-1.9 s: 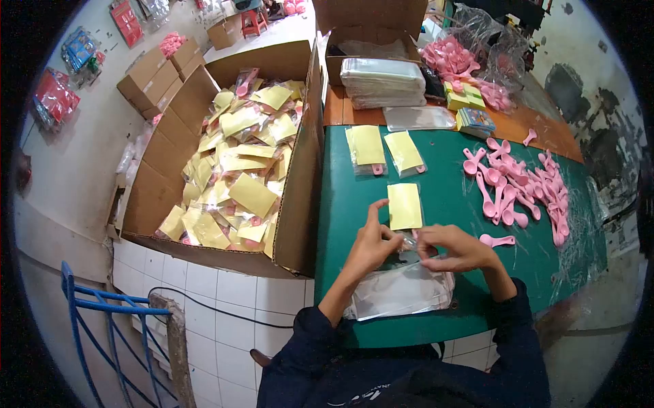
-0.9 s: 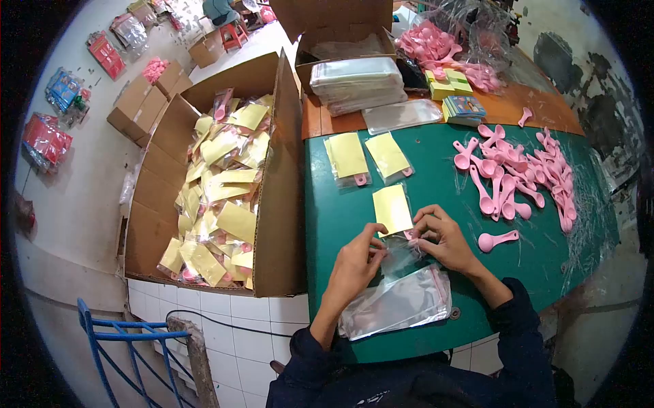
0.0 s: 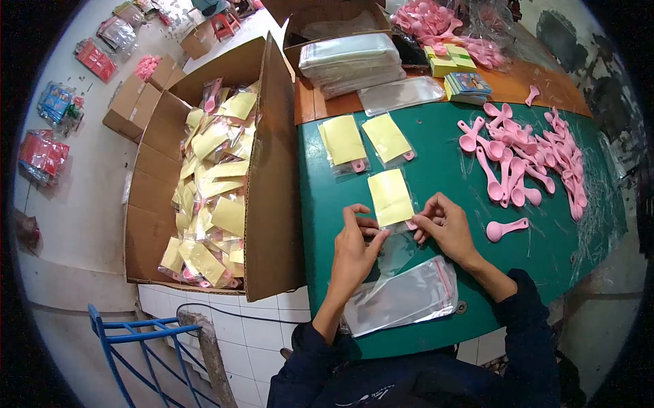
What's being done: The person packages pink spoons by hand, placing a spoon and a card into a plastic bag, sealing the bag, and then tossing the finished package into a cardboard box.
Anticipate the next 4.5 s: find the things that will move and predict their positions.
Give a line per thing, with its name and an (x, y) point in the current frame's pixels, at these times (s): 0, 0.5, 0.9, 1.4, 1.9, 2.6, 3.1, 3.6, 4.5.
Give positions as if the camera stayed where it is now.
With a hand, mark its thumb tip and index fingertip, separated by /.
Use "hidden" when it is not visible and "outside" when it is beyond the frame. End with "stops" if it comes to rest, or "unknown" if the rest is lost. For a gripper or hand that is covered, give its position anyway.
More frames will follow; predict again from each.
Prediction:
bagged pink spoon with yellow card: (391, 201) (388, 191) (376, 197) (322, 159) stops
clear plastic bag: (388, 260) (388, 260) (388, 260) (385, 258) (377, 264) (402, 244) (404, 259) (408, 254) (317, 209)
pink plastic spoon: hidden hidden hidden hidden hidden (532, 159) (449, 213) (429, 230) (343, 221)
left hand: (386, 231)/(372, 219) (382, 222)/(371, 189) (374, 235)/(376, 207) (383, 238)/(373, 218) (392, 237)/(395, 235) (393, 225)/(394, 213) (408, 239)/(407, 219) (408, 228)/(420, 226) (335, 161)/(368, 166)
right hand: (416, 217)/(422, 215) (426, 209)/(423, 190) (477, 172)/(484, 157) (485, 171)/(492, 164) (525, 158)/(529, 143) (528, 160)/(529, 150) (477, 198)/(482, 179) (449, 215)/(462, 191) (472, 71)/(473, 65)

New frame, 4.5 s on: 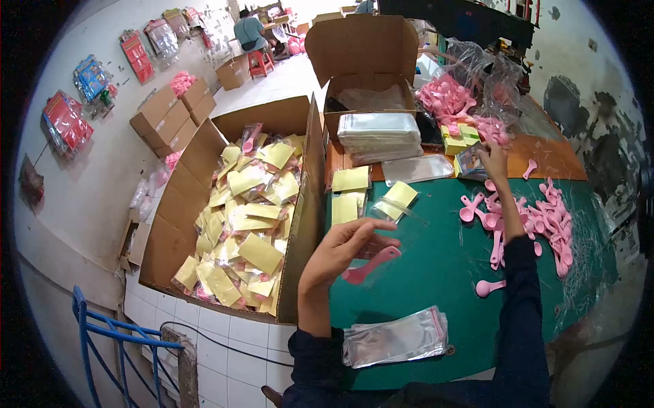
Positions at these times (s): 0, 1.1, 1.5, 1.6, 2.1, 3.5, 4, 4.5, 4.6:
clear plastic bag: (376, 250) (406, 274) (410, 284) (410, 285) (418, 284) (405, 260) stops
pink plastic spoon: (370, 266) (395, 285) (402, 294) (403, 293) (416, 288) (413, 254) stops
printed card with yellow back: (471, 160) (445, 262) (437, 275) (438, 276) (430, 279) (406, 247) stops
left hand: (372, 223)/(392, 229) (418, 257)/(416, 267) (433, 270)/(433, 242) (428, 272)/(425, 240) (395, 282)/(394, 253) (393, 297)/(380, 267) (395, 296)/(388, 269) stops
right hand: (478, 152)/(479, 147) (463, 253)/(471, 247) (438, 275)/(439, 262) (437, 277)/(436, 267) (440, 282)/(446, 280) (408, 305)/(409, 293) (405, 307)/(408, 295) stops

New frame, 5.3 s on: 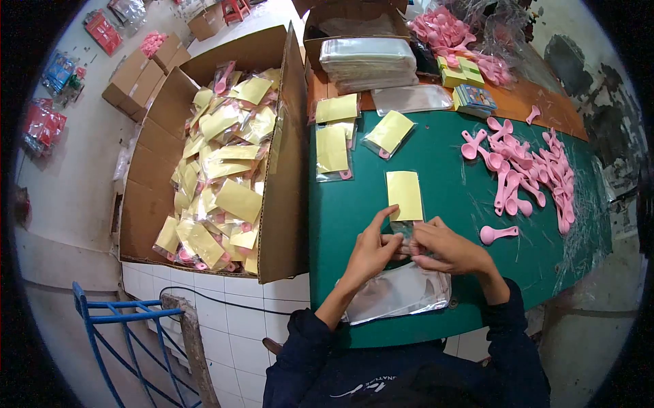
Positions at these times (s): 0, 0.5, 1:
left hand: (398, 234)/(389, 205) (397, 233)/(407, 228) (398, 239)/(400, 223)
right hand: (416, 265)/(420, 255) (511, 167)/(513, 148) (429, 232)/(432, 222)

